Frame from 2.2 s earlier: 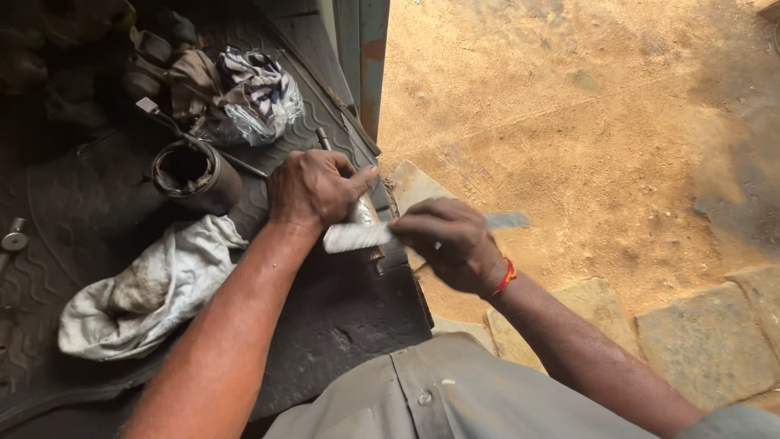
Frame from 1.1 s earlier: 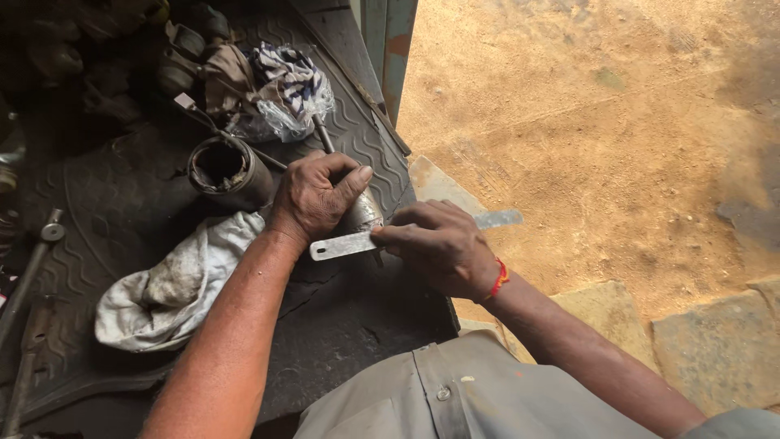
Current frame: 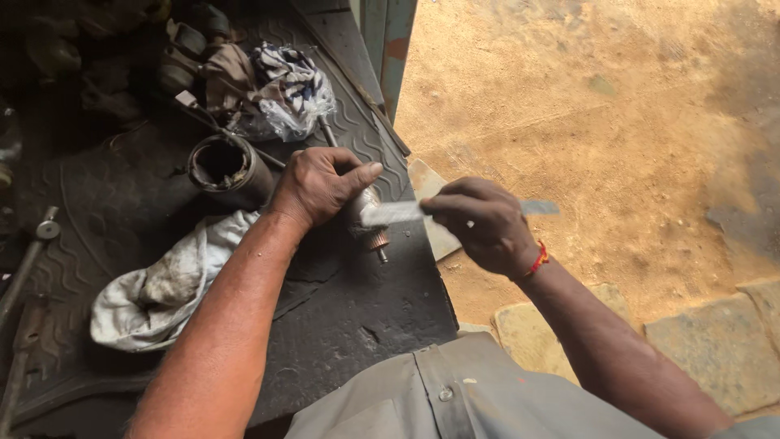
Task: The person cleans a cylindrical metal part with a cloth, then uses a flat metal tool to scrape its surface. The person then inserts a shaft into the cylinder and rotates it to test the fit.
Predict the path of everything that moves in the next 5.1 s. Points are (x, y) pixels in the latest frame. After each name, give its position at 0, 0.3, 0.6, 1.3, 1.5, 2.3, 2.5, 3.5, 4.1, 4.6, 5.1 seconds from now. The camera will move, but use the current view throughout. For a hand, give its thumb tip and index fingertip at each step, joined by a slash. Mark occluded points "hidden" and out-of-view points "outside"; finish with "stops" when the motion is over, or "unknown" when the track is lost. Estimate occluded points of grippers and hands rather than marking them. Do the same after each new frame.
flat metal hacksaw blade: (457, 211) (446, 204) (424, 219) (422, 216) (433, 211) (420, 214) (441, 215) (434, 217) (454, 211) (529, 209) (493, 218)
left hand: (380, 169)/(358, 180) (381, 169)/(358, 182) (385, 169)/(362, 176) (381, 168)/(363, 171) (383, 169)/(364, 171) (377, 174)/(359, 173) (377, 175)/(359, 178) (386, 175)/(360, 178) (386, 174)/(363, 179) (386, 160)/(364, 165) (360, 189)/(332, 149)
right hand: (423, 219)/(411, 205) (423, 213)/(410, 198) (414, 228)/(400, 215) (410, 227)/(399, 216) (409, 221)/(397, 208) (409, 227)/(395, 214) (420, 222)/(408, 208) (418, 232)/(406, 217) (434, 218)/(421, 205) (529, 195)/(513, 185) (489, 216)/(484, 210)

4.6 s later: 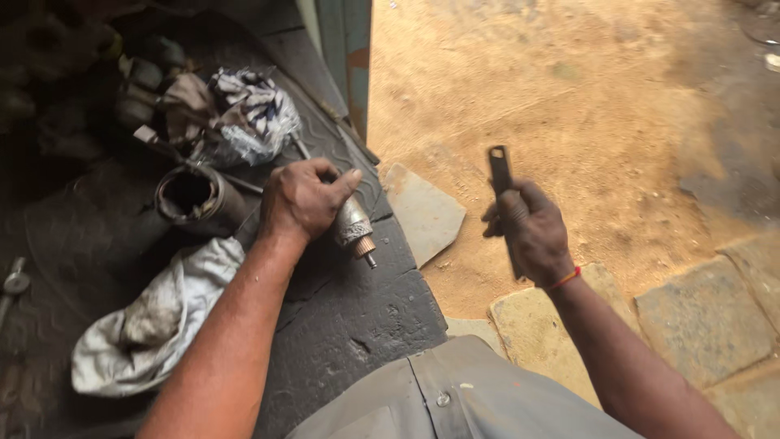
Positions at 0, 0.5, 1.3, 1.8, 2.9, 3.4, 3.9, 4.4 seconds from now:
metal motor armature with shaft: (347, 212) (336, 205) (346, 200) (344, 193) (345, 187) (347, 185) (341, 193) (346, 186)
flat metal hacksaw blade: (507, 210) (472, 221) (462, 238) (455, 227) (440, 232) (458, 213) (451, 234) (453, 213)
left hand: (361, 173)/(340, 179) (337, 204)/(307, 166) (345, 239)/(347, 181) (347, 234)/(346, 186) (346, 229)/(347, 175) (344, 223)/(354, 171) (346, 227)/(349, 188) (353, 208)/(359, 175)
right hand: (506, 196)/(489, 187) (468, 219)/(463, 214) (381, 194)/(381, 190) (385, 186)/(375, 188) (367, 214)/(357, 203) (390, 179)/(374, 172) (385, 218)/(371, 196) (384, 179)/(378, 172)

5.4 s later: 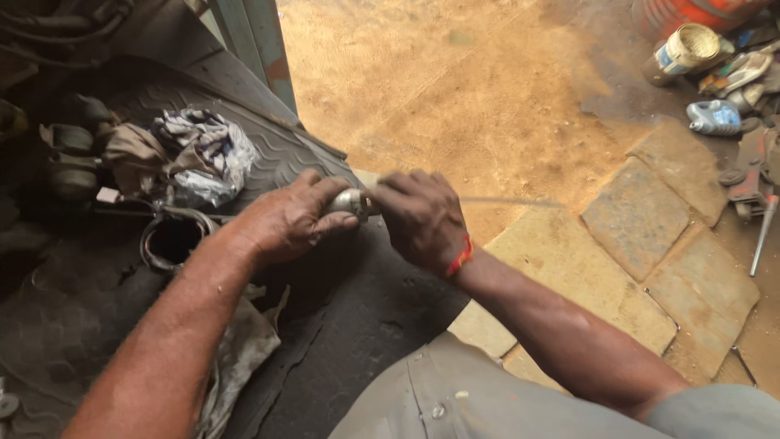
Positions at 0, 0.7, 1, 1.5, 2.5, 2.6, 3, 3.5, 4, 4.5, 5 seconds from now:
flat metal hacksaw blade: (466, 199) (469, 205) (469, 199) (481, 216) (473, 216) (465, 204) (468, 207) (460, 192) (462, 191) (463, 210) (461, 213)
left hand: (357, 222)/(351, 192) (358, 227)/(353, 192) (357, 224)/(354, 195) (361, 229)/(351, 198) (356, 248)/(337, 191) (356, 241)/(340, 200) (353, 224)/(347, 194) (351, 233)/(339, 184) (349, 228)/(341, 187) (350, 230)/(339, 191) (352, 232)/(337, 207)
right hand: (385, 208)/(369, 198) (387, 206)/(372, 199) (385, 208)/(372, 201) (388, 199)/(379, 196) (388, 197)/(382, 192) (383, 189)/(376, 184) (386, 204)/(373, 195) (380, 186)/(370, 180) (380, 194)/(366, 184) (385, 213)/(368, 202) (389, 197)/(378, 189)

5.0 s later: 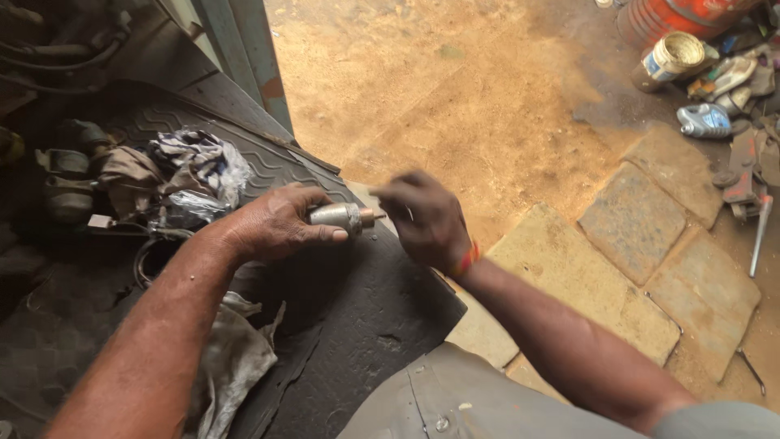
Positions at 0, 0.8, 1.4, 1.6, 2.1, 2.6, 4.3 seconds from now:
metal motor armature with shaft: (325, 218) (324, 219) (327, 218) (326, 220) (325, 236) (314, 245) (314, 245)
flat metal hacksaw blade: (452, 220) (449, 226) (449, 231) (446, 231) (389, 272) (332, 319) (332, 319)
stained white cloth: (241, 356) (241, 356) (241, 356) (241, 356) (241, 356) (241, 356) (414, 251)
left hand: (346, 240)/(331, 215) (344, 231)/(344, 215) (348, 224)/(348, 217) (350, 226)/(351, 217) (330, 275)/(325, 199) (320, 325)/(289, 260) (334, 330)/(319, 294)
right hand: (381, 205)/(371, 197) (378, 241)/(361, 229) (378, 245)/(362, 239) (379, 249)/(360, 240) (329, 356)/(303, 337) (386, 299)/(376, 268) (446, 267)/(436, 245)

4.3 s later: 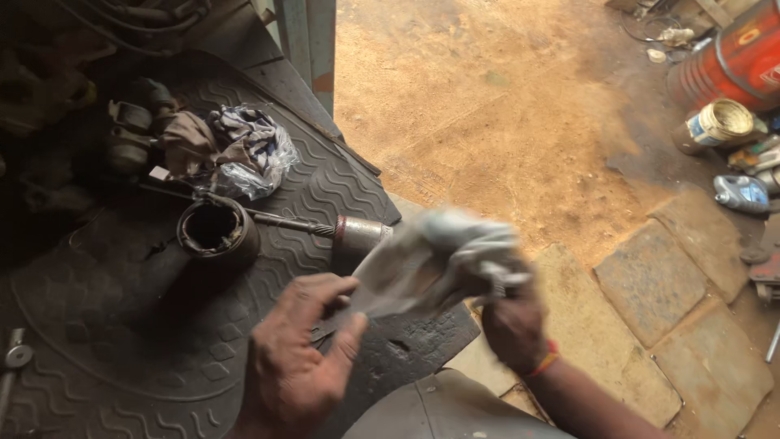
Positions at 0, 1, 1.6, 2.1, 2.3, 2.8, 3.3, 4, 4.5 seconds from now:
metal motor armature with shaft: (349, 235) (337, 283) (341, 316) (286, 349) (279, 378) (292, 397) (194, 428) (175, 432) (335, 319)
stained white cloth: (441, 259) (337, 255) (429, 246) (250, 232) (302, 212) (335, 150) (268, 339) outside outside
left hand: (357, 320)/(348, 284) (317, 256)/(361, 250) (360, 297)/(371, 304) (314, 354)/(321, 340) (307, 383)/(316, 375) (321, 405)/(315, 384) outside/(245, 407) (180, 421)/(233, 396) (379, 336)/(337, 285)
right hand: (468, 281)/(461, 258) (368, 303)/(356, 237) (470, 219)/(423, 230) (295, 216)/(278, 201) (340, 171)/(327, 174) (341, 133)/(336, 112) (330, 408)/(274, 373) (386, 350)/(360, 323) (329, 372)/(318, 272)

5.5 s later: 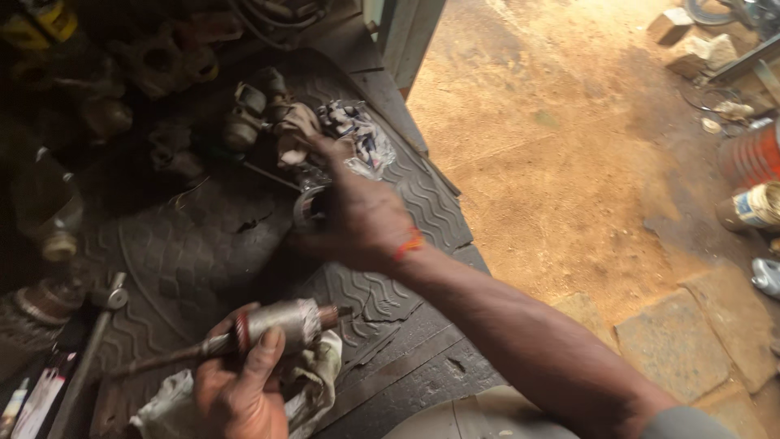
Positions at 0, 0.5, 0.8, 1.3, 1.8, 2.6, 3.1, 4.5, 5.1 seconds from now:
metal motor armature with shaft: (266, 329) (323, 283) (346, 260) (384, 255) (391, 236) (393, 236) (405, 223) (413, 235) (412, 219)
dark hollow cylindrical motor housing: (317, 212) (428, 257) (436, 253) (442, 252) (446, 243) (451, 239) (443, 224) (454, 234) (449, 225)
small thin metal pick tool: hidden hidden hidden hidden hidden hidden hidden (407, 276) (376, 268)
left hand: (269, 337)/(254, 311) (316, 279)/(316, 261) (341, 250)/(340, 243) (384, 243)/(387, 253) (388, 219)/(378, 265) (392, 262)/(396, 213) (419, 248)/(402, 204) (399, 281)/(388, 280) (376, 228)/(381, 231)
right hand: (300, 247)/(326, 139) (435, 288)/(453, 193) (455, 283)/(453, 197) (457, 280)/(459, 196) (458, 269)/(471, 189) (458, 265)/(473, 181) (452, 236)/(479, 168) (455, 263)/(433, 194) (455, 263)/(431, 193)

